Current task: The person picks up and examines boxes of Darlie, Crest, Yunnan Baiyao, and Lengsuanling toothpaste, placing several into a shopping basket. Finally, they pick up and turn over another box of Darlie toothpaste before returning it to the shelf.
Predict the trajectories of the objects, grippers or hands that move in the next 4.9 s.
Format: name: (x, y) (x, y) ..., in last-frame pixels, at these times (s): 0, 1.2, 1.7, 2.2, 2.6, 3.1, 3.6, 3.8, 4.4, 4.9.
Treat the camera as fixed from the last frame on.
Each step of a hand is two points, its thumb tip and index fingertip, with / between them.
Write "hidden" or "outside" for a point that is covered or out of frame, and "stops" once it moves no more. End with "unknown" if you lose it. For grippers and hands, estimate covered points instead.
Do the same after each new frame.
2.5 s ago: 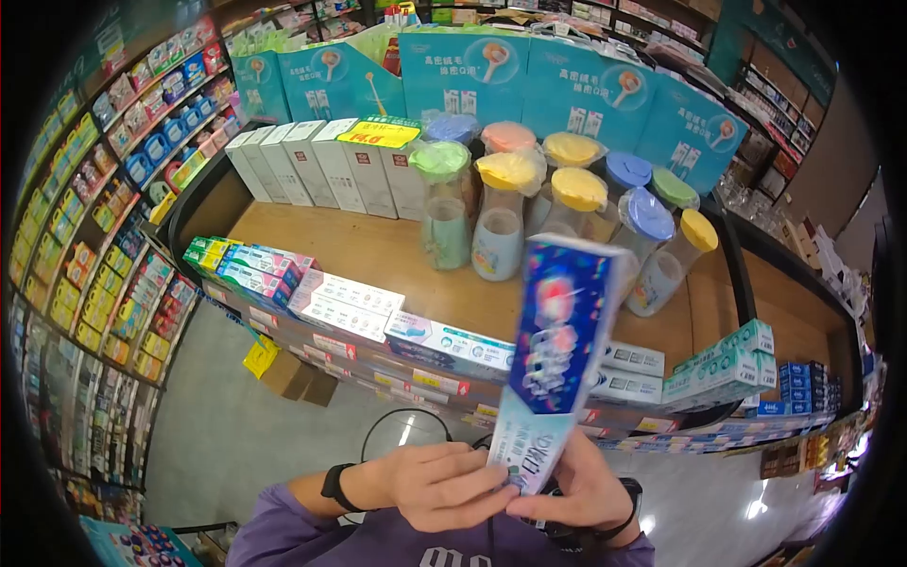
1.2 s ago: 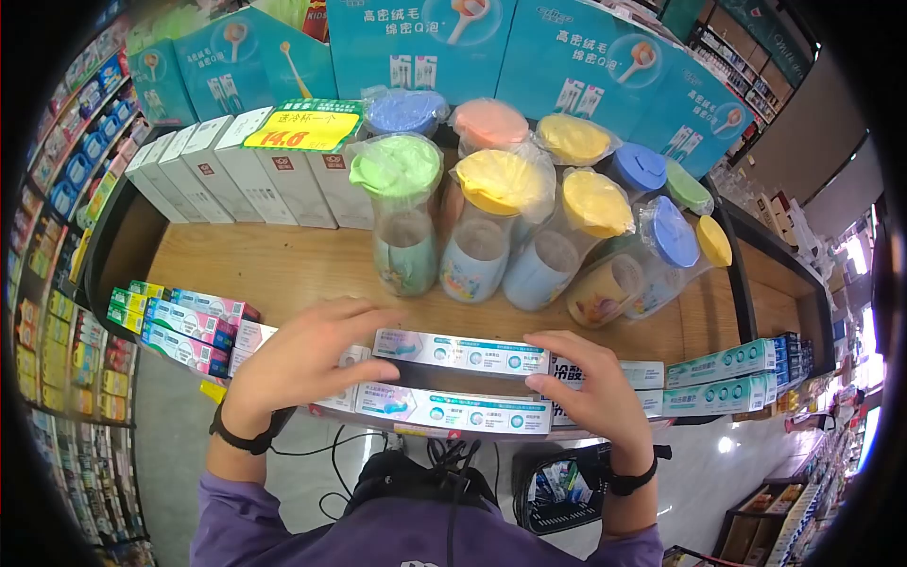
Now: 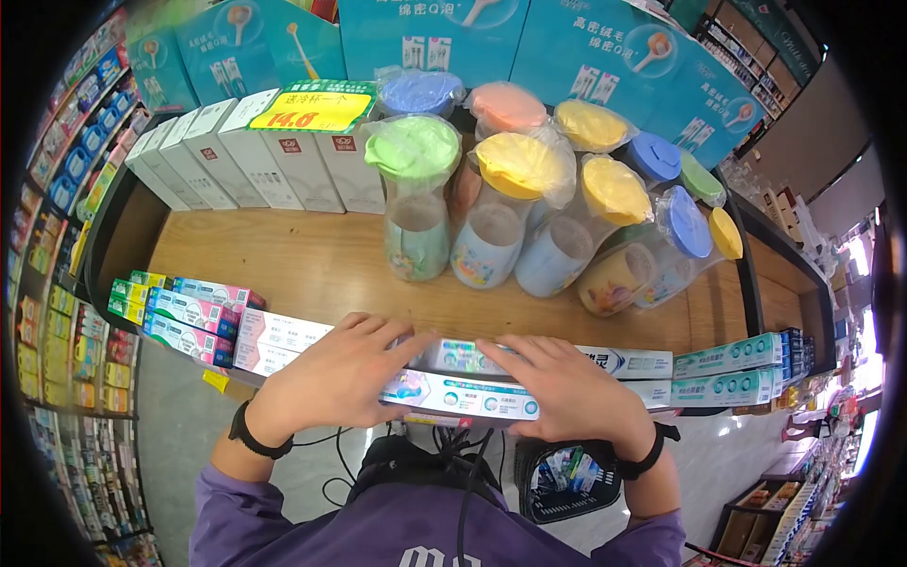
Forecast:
dark blue and white Crest toothpaste box: (456, 356) (457, 361) (475, 357) stops
purple and navy Yunnan Baiyao toothpaste box: hidden hidden hidden hidden hidden hidden (539, 492) (539, 492) (542, 489) (594, 523)
left hand: (403, 417)/(429, 336) (403, 382)/(412, 346) (414, 408)/(433, 338) (393, 534)/(388, 514) outside/(430, 559) outside (578, 545)/(581, 536) (578, 527)/(577, 523) (574, 534)/(575, 528) outside
right hand: (514, 428)/(488, 345) (512, 389)/(511, 351) (533, 399)/(542, 328) (606, 458)/(607, 449) (555, 537)/(558, 528) outside (558, 506)/(554, 506) (546, 497)/(544, 498) (538, 495)/(535, 502) (603, 546)/(601, 532)

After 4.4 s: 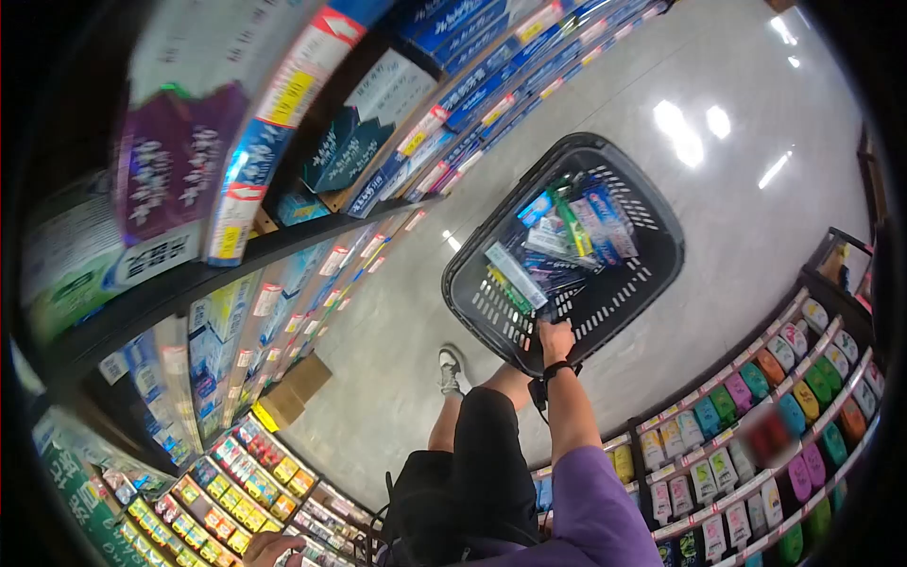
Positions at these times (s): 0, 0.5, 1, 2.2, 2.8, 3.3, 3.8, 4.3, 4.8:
purple and navy Yunnan Baiyao toothpaste box: (550, 302) (466, 483) outside outside outside hidden hidden hidden hidden
left hand: (294, 550)/(293, 541) outside outside outside unknown
right hand: (543, 320)/(555, 327) (504, 538)/(506, 496) outside outside unknown

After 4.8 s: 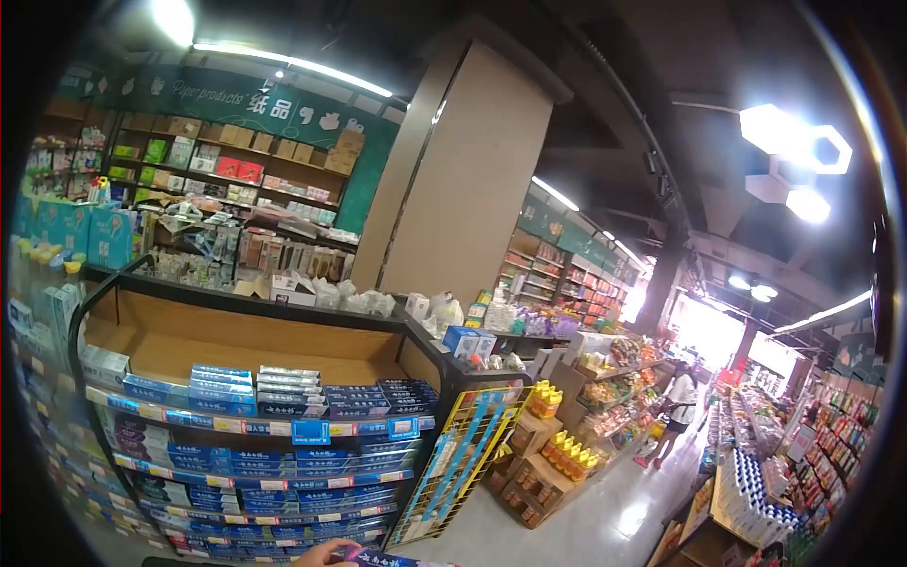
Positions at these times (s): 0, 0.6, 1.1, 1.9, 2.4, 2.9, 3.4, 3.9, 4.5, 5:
purple and navy Yunnan Baiyao toothpaste box: outside (412, 526) (391, 493) (365, 446) (371, 441) (372, 445) (371, 449) (370, 425) (363, 399) (361, 399)

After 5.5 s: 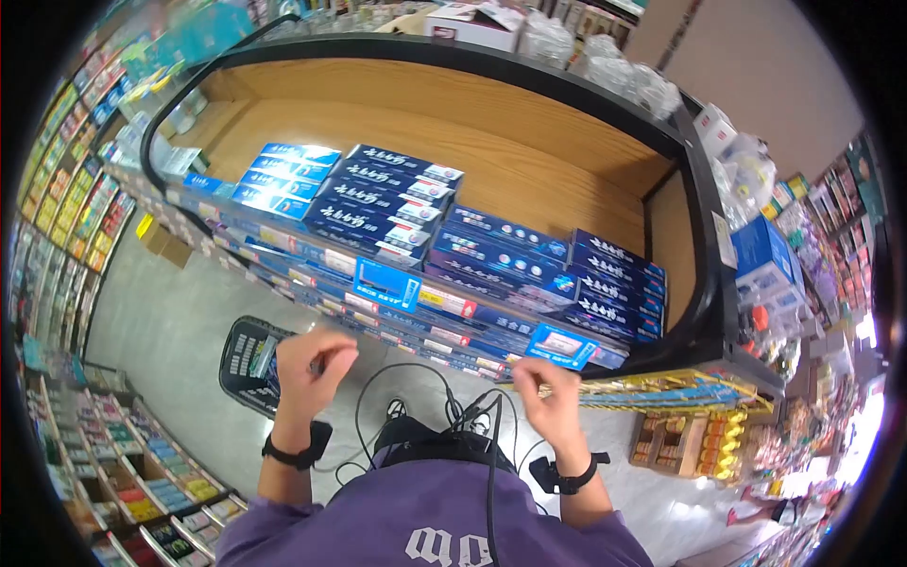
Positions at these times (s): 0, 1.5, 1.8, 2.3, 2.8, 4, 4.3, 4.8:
blue, white and pink Crest toothpaste box: hidden (297, 386) (297, 386) (293, 393) (206, 414) (334, 504) (334, 513) (276, 535)
left hand: (354, 354)/(351, 341) (246, 529)/(245, 529) (238, 523)/(247, 530) (224, 515)/(236, 524) (184, 510)/(181, 507) (284, 542)/(257, 512) (282, 549)/(261, 522) (240, 552)/(221, 522)
right hand: (522, 369)/(522, 364) (290, 379)/(292, 376) (306, 377)/(301, 371) (303, 384)/(304, 376) (213, 398)/(222, 406) (419, 496)/(367, 454) (412, 524)/(384, 480) (321, 565)/(312, 523)

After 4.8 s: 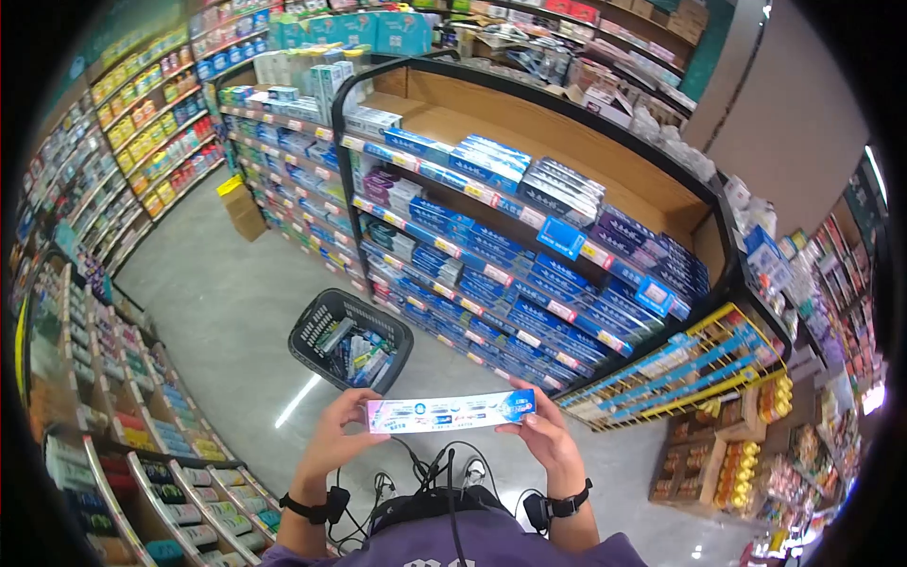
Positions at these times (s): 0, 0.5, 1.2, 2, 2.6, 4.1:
blue, white and pink Crest toothpaste box: (451, 412) (374, 449) (262, 389) (158, 275) (151, 254) (166, 189)
left hand: (388, 439)/(377, 399) (303, 456)/(303, 421) (231, 436)/(226, 414) (135, 308)/(130, 285) (127, 261)/(132, 250) (145, 192)/(151, 189)
right hand: (528, 415)/(514, 381) (437, 482)/(447, 434) (304, 380)/(300, 367) (148, 297)/(157, 256) (162, 219)/(164, 227) (179, 171)/(182, 172)

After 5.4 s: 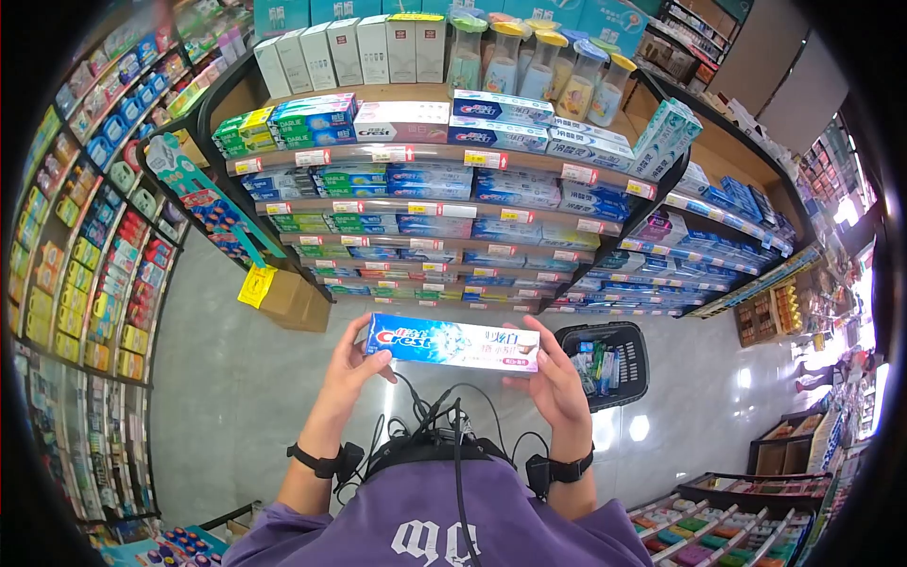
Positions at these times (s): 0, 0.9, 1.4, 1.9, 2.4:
blue, white and pink Crest toothpaste box: (453, 343) (401, 360) (375, 363) (343, 359) (361, 377)
left hand: (390, 355)/(380, 317) (338, 365)/(338, 324) (312, 365)/(316, 326) (285, 362)/(289, 323) (303, 385)/(302, 342)
right hand: (539, 352)/(526, 319) (487, 387)/(484, 352) (460, 388)/(457, 351) (426, 384)/(422, 351) (447, 397)/(442, 365)

